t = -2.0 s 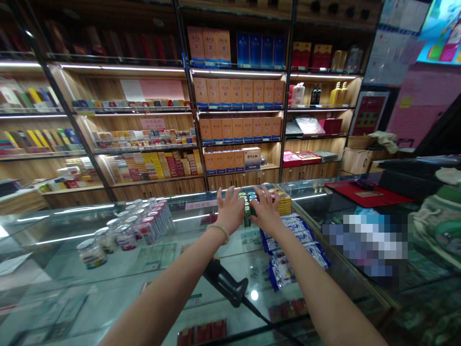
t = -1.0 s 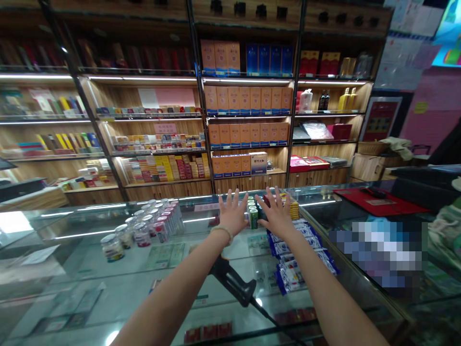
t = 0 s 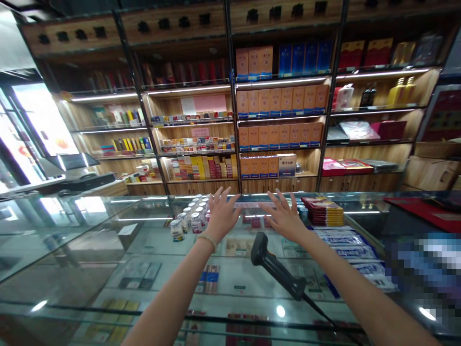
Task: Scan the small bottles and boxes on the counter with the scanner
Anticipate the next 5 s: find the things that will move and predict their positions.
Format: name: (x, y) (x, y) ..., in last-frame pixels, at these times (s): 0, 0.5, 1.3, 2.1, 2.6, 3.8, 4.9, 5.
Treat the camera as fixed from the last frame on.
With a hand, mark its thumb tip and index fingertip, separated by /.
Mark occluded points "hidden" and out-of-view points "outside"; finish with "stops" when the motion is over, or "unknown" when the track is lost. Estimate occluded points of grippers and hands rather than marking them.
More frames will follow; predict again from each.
small pink and white candy box: (211, 221) (211, 221) (211, 221) (211, 221) (211, 219) (253, 205) (261, 209) (261, 210)
left hand: (241, 207)/(240, 197) (211, 209)/(212, 204) (204, 224)/(205, 213) (206, 224)/(206, 221) (207, 225)/(207, 224) (252, 205)/(252, 202) (252, 212)/(251, 211) (249, 211)/(249, 212)
right hand: (264, 217)/(259, 205) (244, 215)/(241, 206) (218, 226)/(214, 213) (215, 228)/(212, 218) (213, 222)/(214, 217) (257, 205)/(257, 204) (276, 209)/(274, 208) (274, 211)/(273, 209)

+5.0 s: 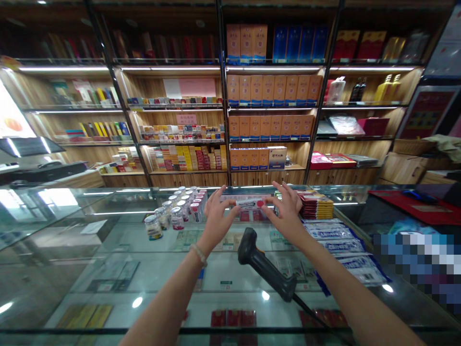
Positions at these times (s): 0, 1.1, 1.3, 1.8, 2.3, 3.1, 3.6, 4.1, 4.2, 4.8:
black handheld barcode scanner: (264, 267) (264, 267) (264, 267) (264, 267) (264, 267) (264, 267) (255, 254) (266, 251) (264, 252) (259, 256)
small pink and white candy box: (249, 205) (253, 205) (252, 207) (249, 208) (247, 207) (245, 207) (244, 207) (241, 205) stops
left hand: (237, 206)/(237, 207) (246, 218)/(239, 198) (245, 217)/(242, 205) (240, 214)/(239, 209) (238, 213)/(235, 209) (235, 213)/(234, 208) (234, 213)/(233, 208) (232, 211)/(230, 206) stops
right hand: (264, 206)/(263, 204) (264, 206)/(266, 200) (263, 207)/(265, 202) (260, 208)/(260, 202) (259, 222)/(263, 202) (246, 272)/(261, 246) (254, 265)/(258, 252) (258, 270)/(259, 255) (256, 275)/(256, 255) (252, 284)/(250, 252)

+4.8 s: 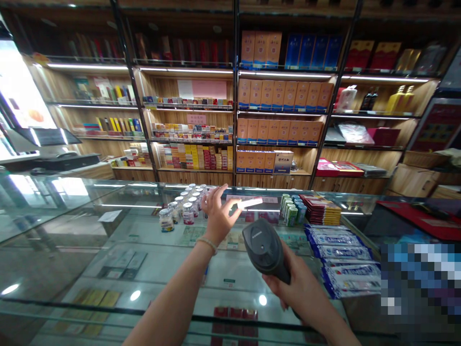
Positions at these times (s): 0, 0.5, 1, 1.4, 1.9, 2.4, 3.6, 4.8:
black handheld barcode scanner: (268, 254) (265, 255) (256, 258) (255, 259) (257, 257) (267, 268) stops
small pink and white candy box: (250, 203) (250, 202) (249, 202) (249, 202) (250, 202) (251, 202) (262, 208) (272, 197)
left hand: (239, 207)/(238, 203) (241, 207)/(239, 202) (240, 206)/(239, 201) (241, 207)/(239, 202) (241, 207)/(240, 202) (242, 208)/(240, 203) (256, 218)/(256, 212) (272, 197)/(269, 195)
right hand: (263, 277)/(260, 247) (263, 273)/(265, 260) (262, 269)/(263, 260) (259, 270)/(261, 259) (252, 271)/(262, 257) (265, 223)/(271, 211) (268, 205)/(267, 201) (278, 190)/(279, 190)

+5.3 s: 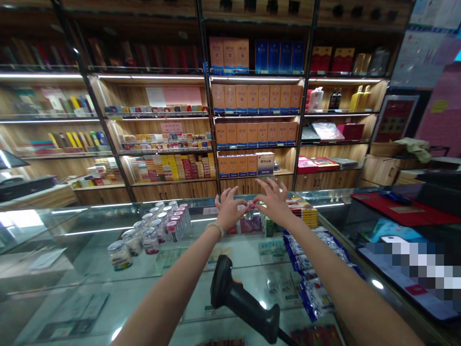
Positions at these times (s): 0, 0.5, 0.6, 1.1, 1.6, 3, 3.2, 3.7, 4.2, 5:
left hand: (248, 210)/(247, 207) (246, 215)/(245, 212) (246, 215)/(245, 212) (249, 213)/(246, 212) (251, 211)/(248, 210) (236, 207)/(231, 188) (228, 208)/(225, 190) (195, 220)/(196, 209) (175, 225)/(175, 214) (158, 243)/(159, 224)
right hand: (256, 204)/(255, 204) (254, 205)/(251, 209) (255, 204)/(251, 208) (264, 198)/(260, 201) (255, 209)/(255, 204) (249, 209)/(246, 194) (248, 212)/(244, 199) (237, 226)/(237, 214) (234, 230)/(231, 219) (190, 231)/(182, 218)

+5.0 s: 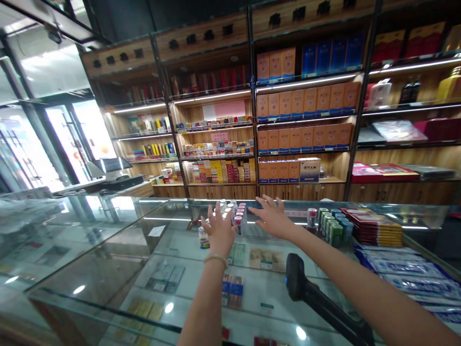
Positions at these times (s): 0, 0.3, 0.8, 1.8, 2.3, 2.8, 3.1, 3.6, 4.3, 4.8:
black handheld barcode scanner: (322, 304) (322, 304) (322, 304) (322, 304) (322, 304) (322, 304) (322, 304) (322, 304) (322, 304) (300, 280)
small pink and white candy box: (238, 225) (238, 225) (239, 223) (260, 222) (279, 225) (287, 226) (292, 229) (289, 224) (288, 225) (285, 224)
left hand: (231, 227)/(232, 212) (232, 229)/(234, 215) (234, 226)/(236, 222) (257, 223)/(256, 221) (273, 230)/(272, 223) (278, 231)/(277, 226) (281, 232)/(280, 227) (277, 230)/(275, 225) stops
right hand: (257, 221)/(249, 209) (247, 227)/(240, 215) (243, 226)/(240, 219) (261, 223)/(262, 219) (287, 224)/(286, 220) (305, 228)/(302, 223) (308, 231)/(307, 225) (308, 230)/(303, 216) (296, 292)/(306, 267) (302, 291)/(308, 282)

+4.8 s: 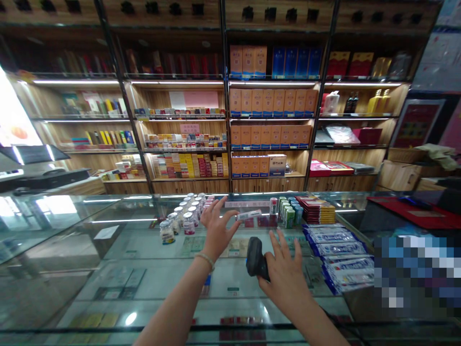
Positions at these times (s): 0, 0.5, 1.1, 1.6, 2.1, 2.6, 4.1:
black handheld barcode scanner: (258, 262) (283, 252) (283, 268) (284, 265) (276, 249) (263, 249) (266, 255)
right hand: (260, 272)/(265, 263) (280, 271)/(273, 256) (281, 289)/(274, 259) (284, 287)/(275, 260) (283, 266)/(283, 244) (273, 261)/(268, 242) (256, 268)/(254, 230)

